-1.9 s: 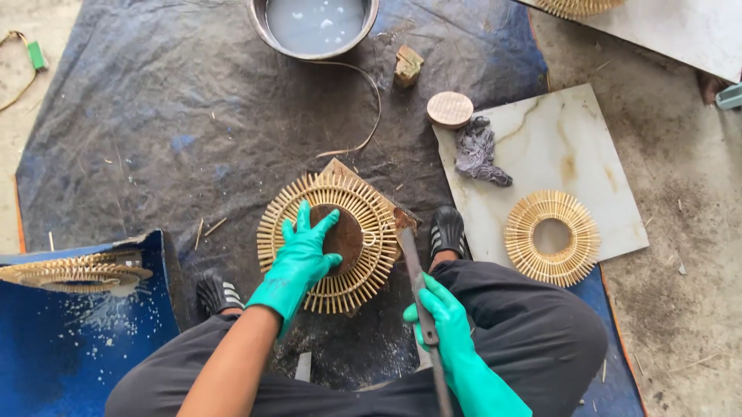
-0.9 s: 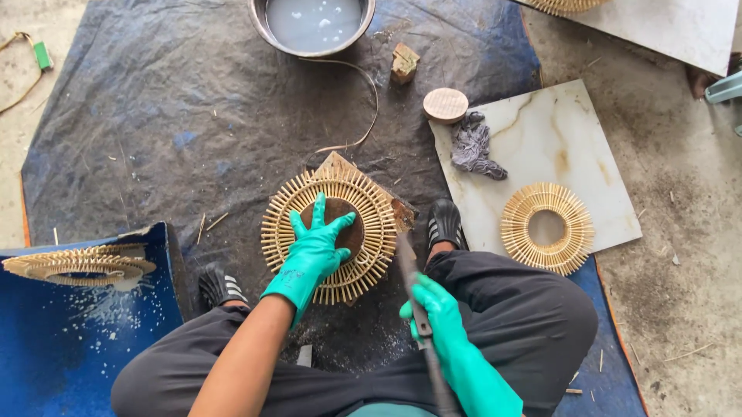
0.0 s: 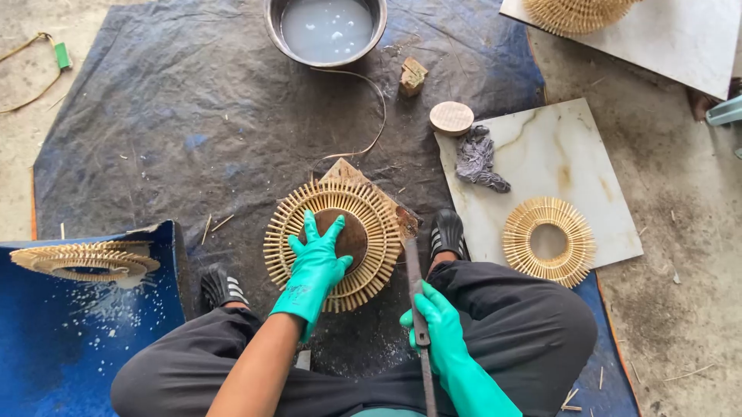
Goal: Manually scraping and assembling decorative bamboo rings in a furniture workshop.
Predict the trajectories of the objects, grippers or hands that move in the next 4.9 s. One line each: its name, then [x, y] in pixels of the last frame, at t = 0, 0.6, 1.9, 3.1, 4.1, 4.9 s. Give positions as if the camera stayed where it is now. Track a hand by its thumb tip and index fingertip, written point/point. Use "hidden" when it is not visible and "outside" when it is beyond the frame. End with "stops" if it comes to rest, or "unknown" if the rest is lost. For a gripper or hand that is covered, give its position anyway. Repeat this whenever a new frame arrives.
spoked bamboo ring with dark wooden center disc: [333, 244] [334, 248] [326, 245] [335, 239] [352, 248] [341, 242]
long dark metal blade: [420, 321] [424, 322] [454, 311] [446, 279] [473, 203] [460, 204]
flat bamboo stick: hidden hidden [406, 248] [406, 248] [426, 224] [427, 225]
left hand: [352, 264]/[340, 222] [355, 269]/[341, 225] [343, 271]/[331, 230] [344, 268]/[343, 225] [369, 250]/[359, 209] [363, 265]/[328, 217]
right hand: [419, 299]/[412, 285] [418, 300]/[412, 285] [396, 289]/[391, 271] [440, 262]/[438, 245] [458, 227]/[462, 232] [441, 223]/[445, 224]

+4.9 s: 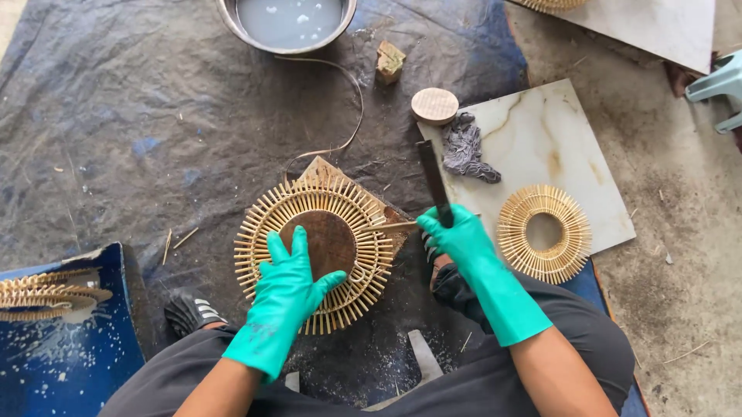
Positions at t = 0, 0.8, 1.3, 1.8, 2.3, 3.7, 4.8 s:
long dark metal blade: [439, 199] [428, 195] [479, 210] [473, 318] [481, 287] [473, 248] [431, 195]
flat bamboo stick: [406, 225] [415, 218] [419, 221] [387, 308] [395, 292] [391, 270] [397, 221]
left hand: [341, 277]/[296, 227] [326, 286]/[315, 225] [328, 284]/[322, 228] [332, 287]/[324, 232] [319, 292]/[332, 242] [332, 289]/[329, 235] [331, 278]/[317, 224]
right hand: [421, 221]/[425, 222] [413, 216]/[420, 216] [442, 211]/[435, 204] [408, 295]/[401, 283] [415, 281]/[408, 269] [401, 255]/[400, 242] [404, 218]/[419, 217]

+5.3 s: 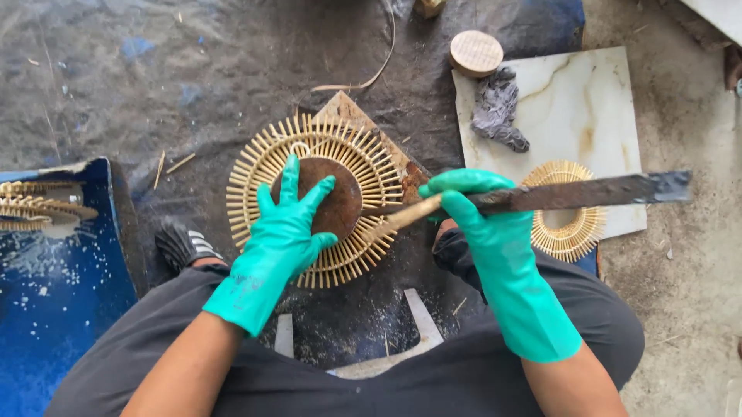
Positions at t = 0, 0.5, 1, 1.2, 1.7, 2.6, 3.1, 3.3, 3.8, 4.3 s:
spoked bamboo ring with dark wooden center disc: [314, 200] [313, 201] [315, 198] [314, 198] [319, 200] [326, 202] [327, 204] [325, 202] [328, 205] [334, 211]
long dark metal blade: [527, 198] [469, 171] [452, 181] [492, 175] [516, 216] [514, 175] [469, 188] [499, 204] [507, 201] [484, 177]
flat bamboo stick: [423, 208] [420, 188] [413, 196] [415, 199] [410, 225] [447, 184] [426, 202] [421, 215] [422, 209] [443, 187]
left hand: [330, 246]/[329, 185] [337, 238]/[320, 176] [335, 237]/[323, 175] [334, 235]/[325, 176] [329, 234]/[332, 176] [338, 242]/[339, 186] [342, 243]/[342, 189] [342, 243]/[340, 188] [326, 245]/[347, 201] [340, 254]/[338, 195]
right hand: [444, 203]/[442, 189] [438, 180]/[454, 185] [425, 190]/[441, 192] [436, 191]/[440, 192] [425, 210]/[427, 202] [472, 176]/[473, 177] [440, 196]/[449, 196] [442, 205]/[440, 204] [448, 204]/[448, 197] [455, 180]/[466, 185]

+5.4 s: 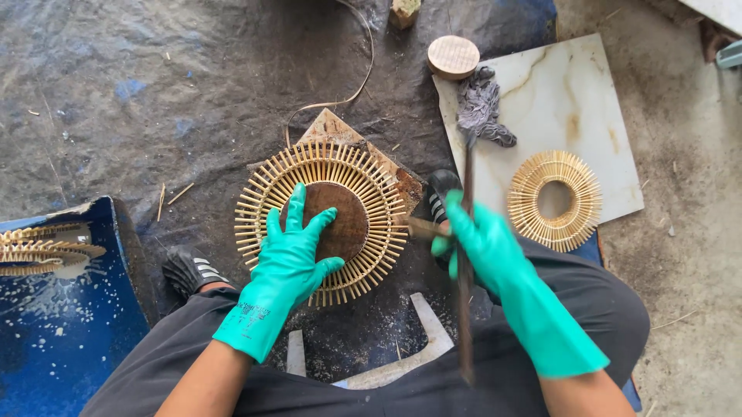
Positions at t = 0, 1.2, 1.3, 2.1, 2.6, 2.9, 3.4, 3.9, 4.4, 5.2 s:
spoked bamboo ring with dark wooden center disc: [322, 222] [318, 216] [315, 213] [306, 225] [303, 218] [289, 231] [437, 234] [363, 260] [313, 255] [309, 246]
long dark metal blade: [466, 255] [461, 154] [449, 143] [437, 209] [409, 198] [418, 205] [434, 220] [452, 237] [473, 303] [441, 300]
flat bamboo stick: [427, 227] [420, 171] [415, 161] [403, 164] hidden hidden hidden hidden hidden hidden
left hand: [339, 265]/[331, 211] [332, 254]/[318, 197] [324, 253]/[316, 198] [306, 243]/[286, 199] [220, 221]/[234, 226] [206, 229]/[231, 226] [452, 267]/[447, 224] [374, 255]/[357, 235] [346, 274]/[319, 207] [338, 277]/[332, 200]
right hand: [450, 209]/[442, 205] [433, 166]/[462, 120] [423, 158]/[452, 113] [432, 162]/[434, 165] [399, 170]/[402, 182] [346, 189]/[354, 189] [462, 171]/[450, 181] [477, 190]/[446, 193] [495, 262]/[474, 241] [429, 273]/[420, 251]

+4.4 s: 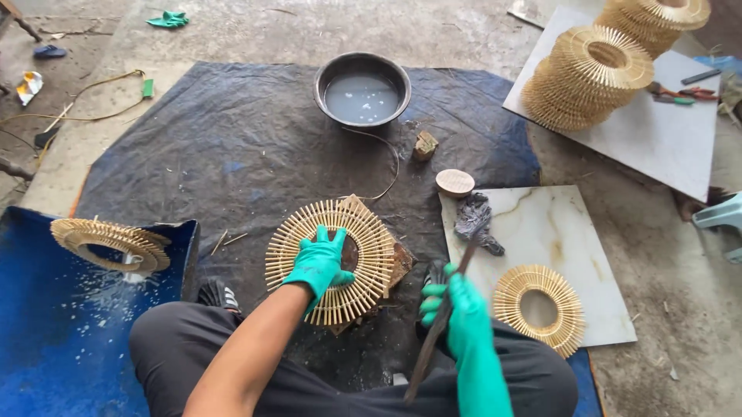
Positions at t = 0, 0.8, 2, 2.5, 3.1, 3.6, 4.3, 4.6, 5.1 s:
long dark metal blade: [442, 316] [423, 330] [421, 326] [420, 322] [419, 322] [419, 325] [416, 324] [421, 325] [420, 330]
right hand: [456, 277]/[447, 269] [414, 300]/[411, 288] [411, 299]/[408, 287] [414, 295]/[413, 282] [412, 296]/[412, 285] [408, 297]/[407, 286] [406, 294]/[409, 280] stops

